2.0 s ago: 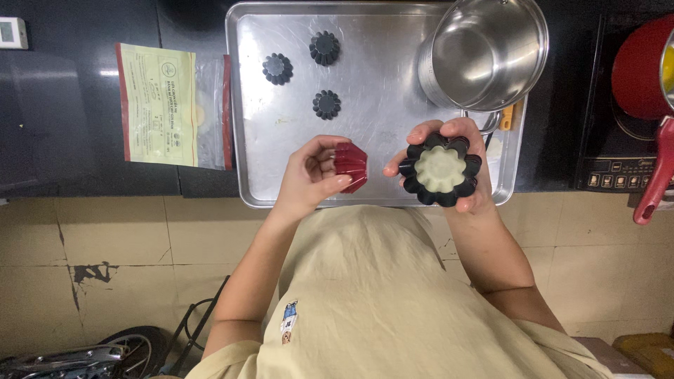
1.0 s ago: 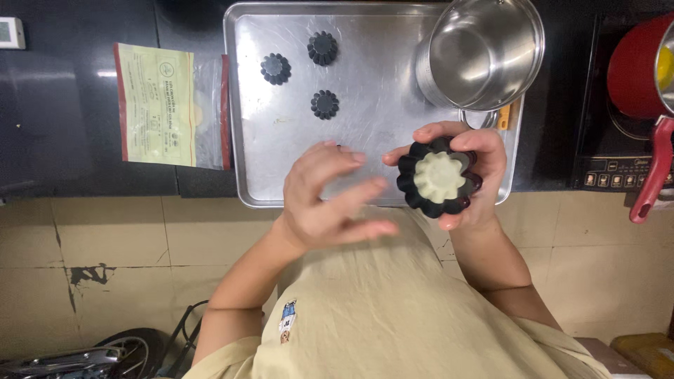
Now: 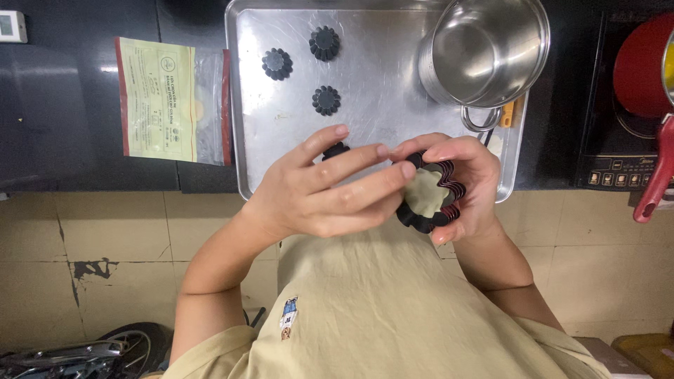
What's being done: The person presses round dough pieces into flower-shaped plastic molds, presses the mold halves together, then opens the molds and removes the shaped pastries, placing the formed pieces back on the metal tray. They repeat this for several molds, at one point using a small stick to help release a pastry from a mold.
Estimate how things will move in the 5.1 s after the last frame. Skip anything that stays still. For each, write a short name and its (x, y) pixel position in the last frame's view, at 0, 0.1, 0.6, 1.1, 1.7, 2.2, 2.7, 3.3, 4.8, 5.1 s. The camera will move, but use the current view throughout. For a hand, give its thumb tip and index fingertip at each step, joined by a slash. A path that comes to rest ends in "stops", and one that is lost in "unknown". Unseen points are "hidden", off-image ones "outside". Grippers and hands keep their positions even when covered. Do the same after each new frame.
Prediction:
stack of fluted molds with dough: (430, 192) (429, 193) (427, 196) (424, 192) (427, 197) (414, 163) (415, 160) (452, 177) (427, 168) (445, 169)
red and black fluted mold with dough: hidden hidden hidden hidden hidden (392, 168) (393, 173) (377, 193) (400, 180) (371, 176)
left hand: (372, 181)/(378, 195) (377, 189)/(378, 200) (381, 198)/(379, 203) (381, 199)/(378, 204) (406, 246)/(402, 164) (396, 201)/(402, 140) (392, 195)/(390, 142) (379, 233)/(371, 156) (401, 210)/(403, 153) (372, 220)/(362, 137)
right hand: (435, 242)/(429, 156) (436, 244)/(427, 157) (441, 245)/(421, 158) (447, 232)/(411, 156) (468, 228)/(421, 153) (406, 189)/(407, 125) (419, 184)/(401, 130) (507, 190)/(441, 140) (431, 193)/(417, 138) (482, 191)/(441, 132)

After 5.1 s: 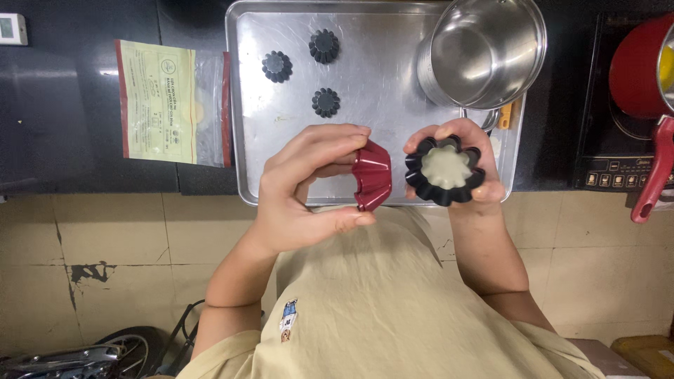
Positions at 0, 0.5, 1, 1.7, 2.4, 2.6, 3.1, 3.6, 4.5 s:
stack of fluted molds with dough: (444, 169) (458, 167) (475, 149) (441, 139) (451, 172) (449, 171) (447, 177) stops
red and black fluted mold with dough: (372, 176) (385, 193) (381, 148) stops
left hand: (373, 220)/(363, 137) (388, 234)/(378, 154) (389, 163)/(386, 129) (425, 190)/(427, 141) (438, 212)/(420, 161) (436, 211)/(415, 162) (444, 226)/(435, 163) (437, 224)/(423, 168) (424, 224)/(408, 179)
right hand: (481, 191)/(440, 133) (512, 175)/(444, 133) (508, 177)/(498, 101) (486, 127)/(438, 104) (500, 169)/(429, 129) (497, 168)/(428, 133) (497, 173)/(424, 140) (490, 177)/(419, 143) (499, 184)/(425, 140)

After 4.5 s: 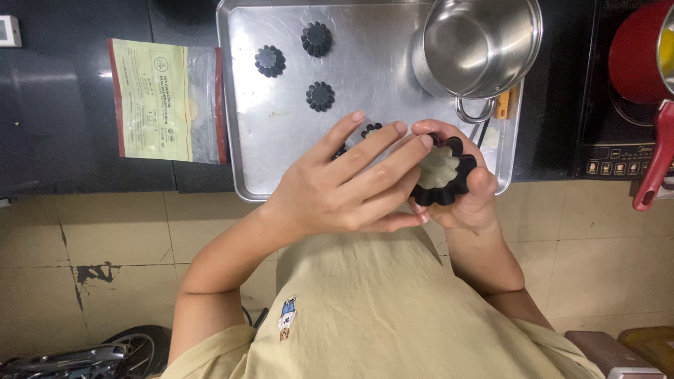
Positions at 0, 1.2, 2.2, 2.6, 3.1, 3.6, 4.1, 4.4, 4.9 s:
stack of fluted molds with dough: (439, 169) (446, 125) (453, 141) (462, 151) (463, 160) (461, 171) (459, 184) (446, 166) (420, 165)
red and black fluted mold with dough: (374, 136) (374, 136) (400, 141) (449, 163) (461, 167) (456, 174) (452, 189) (435, 168) (407, 166)
left hand: (417, 215)/(400, 170) (353, 147)/(348, 124) (381, 172)/(395, 119) (430, 197)/(430, 127) (442, 197)/(443, 131) (439, 204)/(441, 137) (440, 215)/(442, 149) (426, 200)/(420, 133) (403, 185)/(400, 127)
right hand: (492, 172)/(418, 130) (489, 102)/(427, 107) (488, 140)/(443, 116) (507, 155)/(444, 126) (487, 182)/(441, 128) (493, 188)/(447, 127) (487, 201)/(445, 140) (467, 213)/(440, 119) (397, 193)/(413, 143)

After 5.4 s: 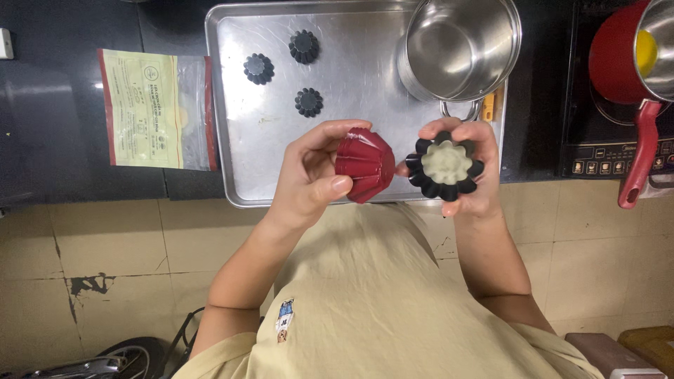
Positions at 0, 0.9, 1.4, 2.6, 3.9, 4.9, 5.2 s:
stack of fluted molds with dough: (444, 165) (406, 170) (434, 174) (409, 164) (422, 173) (416, 166) (411, 165)
red and black fluted mold with dough: (364, 165) (386, 170) (381, 180) (388, 164) (392, 170) (392, 164) (387, 165)
left hand: (347, 182)/(363, 127) (396, 202)/(385, 134) (375, 201)/(378, 138) (400, 195)/(386, 128) (393, 204)/(381, 137) (398, 193)/(382, 127) (386, 192)/(378, 122)
right hand: (447, 213)/(454, 137) (389, 197)/(398, 151) (431, 217)/(431, 149) (389, 192)/(400, 146) (401, 201)/(416, 156) (390, 190)/(401, 148) (388, 191)/(397, 148)

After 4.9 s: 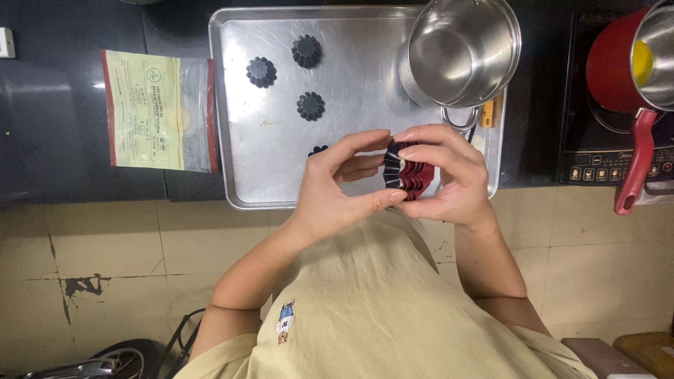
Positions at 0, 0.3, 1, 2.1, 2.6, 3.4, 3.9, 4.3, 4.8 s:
stack of fluted molds with dough: (417, 171) (412, 170) (451, 169) (429, 178) (443, 181) (399, 139) (382, 149) (389, 155) (401, 163)
red and black fluted mold: (319, 153) (319, 153) (319, 153) (319, 153) (319, 153) (326, 160) (351, 140) (366, 153) (373, 157)
red and black fluted mold with dough: (394, 168) (389, 169) (371, 171) hidden hidden hidden hidden hidden hidden
left hand: (399, 197)/(384, 132) (387, 196)/(380, 127) (349, 190)/(363, 126) (435, 210)/(412, 150) (429, 224)/(418, 158) (324, 177)/(331, 145) (359, 156)/(352, 124) (372, 179)/(364, 125) (373, 181)/(370, 137)
right hand: (391, 194)/(403, 152) (390, 195)/(399, 152) (462, 207)/(463, 143) (436, 218)/(447, 169) (461, 220)/(464, 151) (404, 152)/(402, 118) (370, 170)/(373, 133) (375, 180)/(378, 140) (381, 188)/(388, 148)

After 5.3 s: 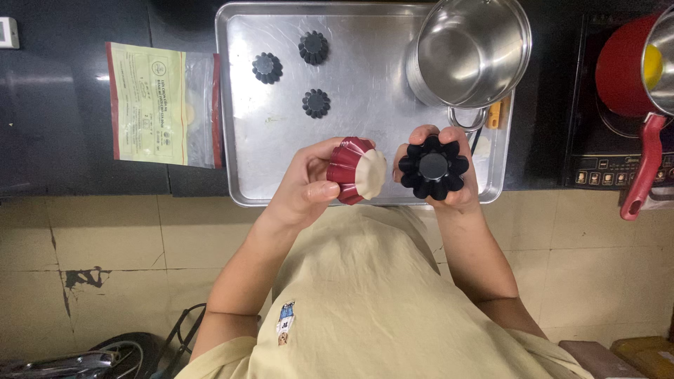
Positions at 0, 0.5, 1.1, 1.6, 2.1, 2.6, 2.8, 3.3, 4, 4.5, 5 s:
stack of fluted molds with dough: (433, 166) (411, 171) (404, 179) (408, 176) (408, 170) (428, 156) (420, 158) (399, 163) (411, 157) (379, 126) (385, 135)
red and black fluted mold: (354, 171) (377, 167) (378, 177) (378, 173) (375, 166) (326, 158) (331, 159) (331, 159) (331, 159) (331, 159) hidden
red and black fluted mold with dough: hidden hidden hidden hidden hidden hidden hidden (376, 161) (348, 153) (327, 126) (350, 112)
left hand: (334, 188)/(366, 150) (377, 198)/(370, 139) (386, 211)/(380, 147) (383, 205)/(379, 145) (372, 191)/(366, 138) (331, 173)/(318, 145) (345, 166)/(330, 130) (386, 186)/(376, 127) (329, 161)/(349, 122) (303, 117)/(336, 116) (336, 113)/(345, 107)
right hand: (453, 199)/(443, 139) (382, 200)/(398, 151) (384, 207)/(391, 167) (385, 204)/(393, 163) (385, 200)/(400, 154) (448, 185)/(438, 127) (426, 193)/(431, 131) (383, 187)/(389, 146) (412, 198)/(424, 130) (362, 142)/(383, 110) (364, 137)/(376, 103)

